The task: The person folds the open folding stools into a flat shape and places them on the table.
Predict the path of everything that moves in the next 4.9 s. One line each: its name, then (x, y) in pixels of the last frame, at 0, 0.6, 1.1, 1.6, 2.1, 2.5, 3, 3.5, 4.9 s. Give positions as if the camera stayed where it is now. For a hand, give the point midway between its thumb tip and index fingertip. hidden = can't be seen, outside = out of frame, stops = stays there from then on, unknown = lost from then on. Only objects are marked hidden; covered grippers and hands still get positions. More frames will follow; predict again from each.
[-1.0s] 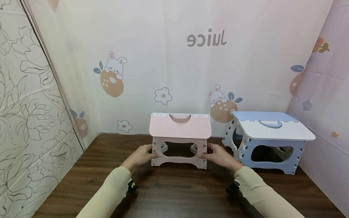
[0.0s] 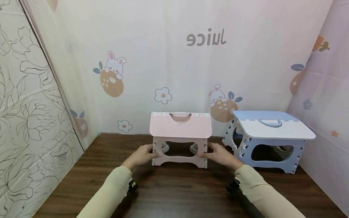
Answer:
left hand: (166, 152) (167, 152) (167, 152) (167, 153) (167, 153) (167, 153) (168, 153) (168, 153) (162, 143)
right hand: (205, 150) (205, 149) (205, 149) (205, 150) (205, 150) (205, 150) (205, 150) (205, 151) (210, 143)

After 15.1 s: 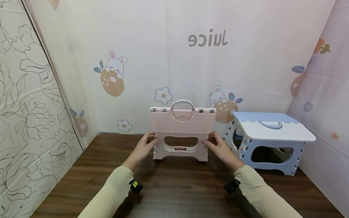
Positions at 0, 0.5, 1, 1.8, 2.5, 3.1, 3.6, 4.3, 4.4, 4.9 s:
pink folding stool: (182, 133) (182, 133) (182, 133) (183, 136) (182, 141) (181, 145) (182, 146) (181, 148) stops
left hand: (163, 136) (164, 136) (163, 136) (164, 139) (164, 142) (164, 144) (165, 146) (162, 149) stops
right hand: (210, 139) (210, 138) (210, 140) (211, 143) (211, 148) (210, 150) (211, 151) (210, 153) stops

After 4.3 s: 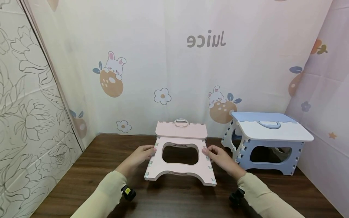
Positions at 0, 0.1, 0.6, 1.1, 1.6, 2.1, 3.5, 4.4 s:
pink folding stool: (181, 148) (181, 149) (180, 150) (176, 152) (170, 152) (159, 152) (136, 153) (123, 154)
left hand: (161, 149) (160, 150) (159, 151) (157, 153) (149, 154) (138, 154) (115, 154) (101, 153)
right hand: (209, 153) (209, 153) (209, 154) (206, 156) (199, 156) (188, 155) (164, 159) (150, 161)

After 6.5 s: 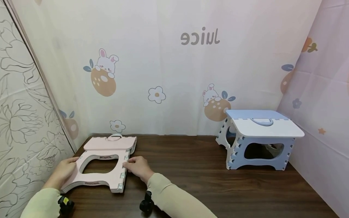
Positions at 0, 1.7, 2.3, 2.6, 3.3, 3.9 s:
right hand: (128, 164) (130, 166) (136, 160) (140, 159) (148, 158) (156, 159)

